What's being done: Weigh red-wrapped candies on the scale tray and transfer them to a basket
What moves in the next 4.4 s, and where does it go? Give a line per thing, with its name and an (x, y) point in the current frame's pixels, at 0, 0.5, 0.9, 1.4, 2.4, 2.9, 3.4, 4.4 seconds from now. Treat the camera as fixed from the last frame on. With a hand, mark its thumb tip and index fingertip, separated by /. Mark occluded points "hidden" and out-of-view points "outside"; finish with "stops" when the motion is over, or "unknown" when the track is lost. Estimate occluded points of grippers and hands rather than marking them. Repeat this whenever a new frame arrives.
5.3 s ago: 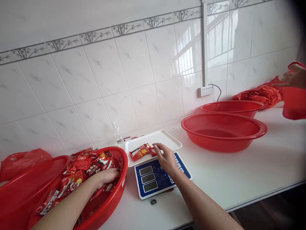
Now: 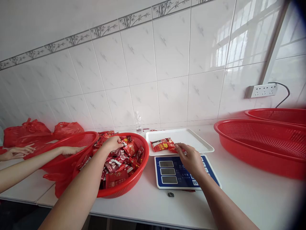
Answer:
long red and yellow snack packet: (161, 145) (161, 145) (161, 145) (161, 145) (157, 138) (190, 118) hidden hidden
red and white candy packet: (122, 144) (120, 136) (160, 143) (164, 145) (156, 136) (189, 116) hidden hidden
left hand: (123, 146)/(120, 144) (121, 138)/(123, 134) (164, 140)/(164, 134) (144, 141)/(144, 133) (140, 139)/(139, 133) (140, 141)/(140, 137) (143, 149)/(146, 147) (132, 149)/(134, 146)
right hand: (176, 145)/(174, 146) (177, 144)/(174, 145) (180, 143)/(176, 145) (177, 146)/(172, 144) (157, 135)/(159, 136) (192, 114)/(192, 118) (240, 128)/(243, 127) (220, 124)/(221, 129)

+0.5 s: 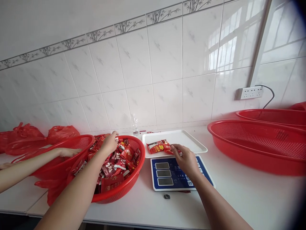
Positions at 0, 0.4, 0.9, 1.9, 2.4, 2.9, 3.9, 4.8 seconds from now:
long red and yellow snack packet: (158, 147) (158, 147) (158, 147) (153, 140) (184, 120) hidden hidden hidden
red and white candy packet: (116, 139) (156, 146) (160, 147) (152, 139) (183, 118) hidden hidden hidden
left hand: (117, 141)/(119, 137) (160, 142)/(159, 136) (140, 144)/(140, 136) (136, 142)/(135, 136) (136, 144)/(136, 139) (139, 152)/(142, 149) (128, 152)/(130, 149) (128, 144)/(128, 142)
right hand: (172, 146)/(170, 147) (174, 145)/(171, 147) (172, 148)/(168, 146) (153, 137)/(156, 139) (186, 116)/(186, 120) (231, 128)/(233, 128) (212, 126)/(213, 130) (120, 175)/(124, 176)

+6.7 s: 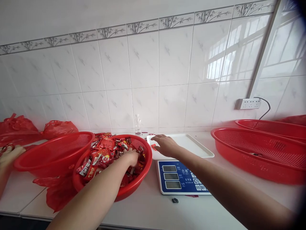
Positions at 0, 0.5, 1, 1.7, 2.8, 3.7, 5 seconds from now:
red and yellow snack packet: hidden hidden hidden (135, 140) (160, 138) (173, 146) (166, 151)
left hand: (140, 170)/(140, 162) (144, 164)/(141, 148) (143, 161)/(145, 156) (139, 137)/(139, 135) (161, 126)/(159, 129) (173, 137)/(172, 134) (126, 165)/(126, 157)
right hand: (155, 146)/(151, 140) (176, 151)/(172, 150) (185, 147)/(180, 146) (185, 148)/(180, 146) (187, 147)/(181, 145) (184, 147)/(181, 141) (181, 149)/(176, 146)

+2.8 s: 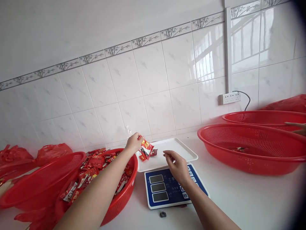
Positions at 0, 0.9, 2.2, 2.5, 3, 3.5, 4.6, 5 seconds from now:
red and yellow snack packet: (146, 148) (158, 155) (152, 161) stops
small red and white patterned candy: hidden hidden hidden hidden (103, 182) (112, 161) (152, 154) (154, 156)
left hand: (143, 137)/(142, 140) (154, 146)/(154, 143) (113, 184)/(114, 174) (112, 180)/(113, 175) (105, 185)/(105, 184) (118, 162)/(116, 162) (153, 157)/(154, 154) (134, 155)/(137, 151)
right hand: (167, 155)/(163, 153) (163, 156)/(162, 149) (159, 159)/(157, 155) (159, 159)/(158, 155) (159, 159)/(158, 157) (161, 158)/(159, 156) stops

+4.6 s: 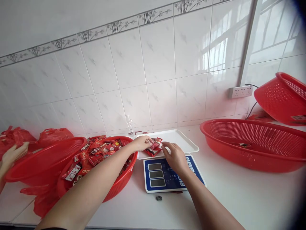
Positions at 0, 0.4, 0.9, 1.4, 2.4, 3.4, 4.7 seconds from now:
small orange-red candy: (142, 146) (142, 146) (142, 146) (142, 146) (142, 146) (177, 149) (176, 149)
small dark red candy: (158, 141) (158, 141) (158, 141) (158, 141) (158, 141) (165, 140) (171, 137)
small red and white patterned candy: (152, 143) (154, 145) (154, 145) (154, 145) (154, 145) (160, 142) (161, 143)
left hand: (153, 145)/(154, 143) (134, 143)/(137, 139) (115, 156)/(117, 151) (118, 153)/(121, 148) (138, 144)/(141, 136) (166, 146)/(162, 139) (161, 153)/(160, 146)
right hand: (163, 146)/(160, 144) (163, 147)/(160, 145) (162, 147)/(159, 146) (162, 147)/(159, 146) (155, 156)/(154, 142) (182, 137)/(180, 133) (182, 137)/(179, 133)

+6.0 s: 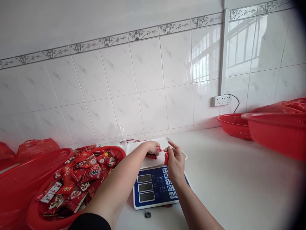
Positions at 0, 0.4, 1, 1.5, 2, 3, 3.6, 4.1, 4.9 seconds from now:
small orange-red candy: (166, 158) (166, 159) (166, 160) (166, 160) (166, 160) (149, 159) (145, 158) stops
small dark red candy: (159, 149) (145, 144) (150, 158) (148, 157) hidden hidden hidden hidden hidden
red and yellow snack packet: (151, 156) (140, 153) (144, 163) (143, 165) hidden hidden hidden hidden hidden
small red and white candy: hidden hidden hidden hidden hidden hidden hidden (127, 149) (139, 159)
left hand: (157, 157)/(160, 153) (144, 152)/(148, 146) (148, 164)/(155, 159) (148, 162)/(152, 157) (113, 141)/(116, 137) (106, 168)/(108, 165) unknown
right hand: (169, 146)/(168, 142) (167, 146)/(167, 143) (166, 147)/(166, 144) (165, 147)/(165, 143) (164, 148)/(165, 143) (149, 145)/(149, 141) (154, 155)/(151, 153) (154, 155)/(150, 153) (151, 157)/(147, 156)

